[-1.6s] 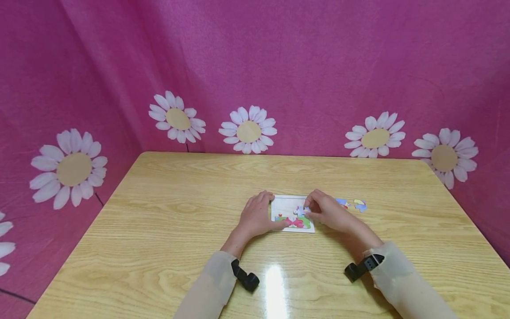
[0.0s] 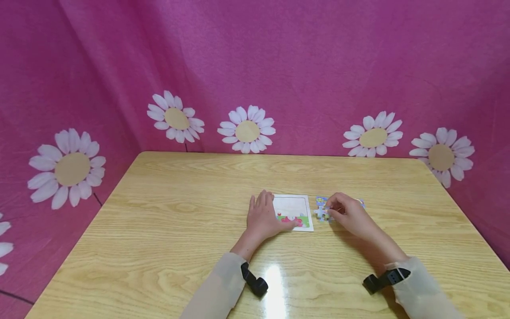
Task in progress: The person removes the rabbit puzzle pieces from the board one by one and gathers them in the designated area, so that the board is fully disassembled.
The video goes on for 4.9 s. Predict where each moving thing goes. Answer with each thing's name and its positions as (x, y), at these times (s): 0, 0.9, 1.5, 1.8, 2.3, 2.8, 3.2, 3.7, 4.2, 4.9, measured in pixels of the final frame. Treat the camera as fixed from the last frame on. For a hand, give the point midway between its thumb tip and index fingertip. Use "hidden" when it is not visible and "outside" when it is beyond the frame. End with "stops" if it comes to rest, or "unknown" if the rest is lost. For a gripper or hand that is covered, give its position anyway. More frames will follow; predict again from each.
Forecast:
light blue and white puzzle piece: (323, 213) (350, 214) (360, 216) stops
right hand: (328, 208) (355, 210) (365, 211) (365, 211) (364, 211) (362, 210) (343, 210) (304, 210) (286, 216) (283, 215)

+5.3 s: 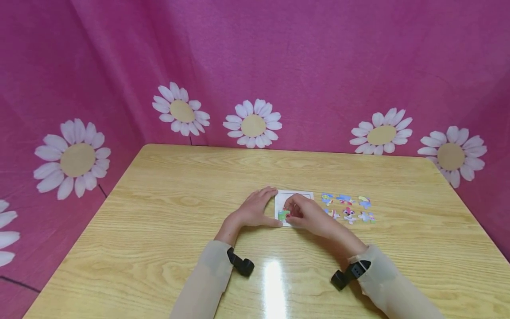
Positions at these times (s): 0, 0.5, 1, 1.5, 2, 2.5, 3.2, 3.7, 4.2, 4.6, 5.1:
green corner puzzle piece with small red flower: (284, 215) (286, 215) (302, 217) (319, 221) (332, 227) (333, 229) stops
right hand: (288, 211) (291, 207) (305, 210) (323, 214) (334, 218) (336, 222) (335, 224) (326, 218) (304, 215) stops

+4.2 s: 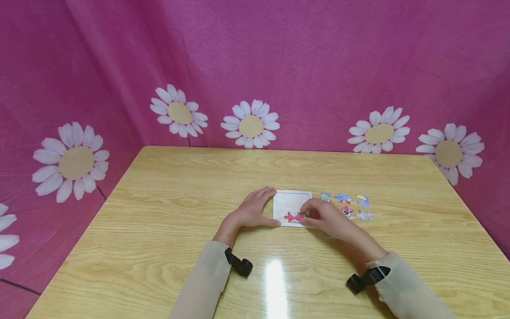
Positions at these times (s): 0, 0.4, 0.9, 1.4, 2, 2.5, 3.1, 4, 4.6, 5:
red-pink puzzle piece: (294, 217) (293, 217) (293, 217) (294, 217) (308, 217) (326, 222) (343, 227) (353, 231) (348, 233) (348, 233)
right hand: (303, 215) (299, 215) (299, 214) (301, 213) (315, 214) (332, 218) (349, 222) (357, 226) (355, 225) (338, 219)

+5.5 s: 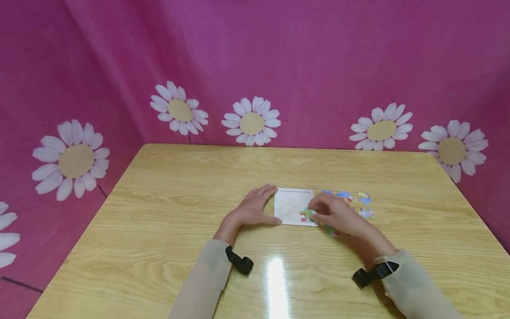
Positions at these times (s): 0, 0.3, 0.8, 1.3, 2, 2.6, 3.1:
green corner puzzle piece with pink edge: (307, 215) (307, 215) (307, 214) (311, 214) (341, 221) (364, 227) (375, 230)
right hand: (310, 210) (308, 211) (309, 210) (314, 208) (344, 213) (367, 218) (377, 221)

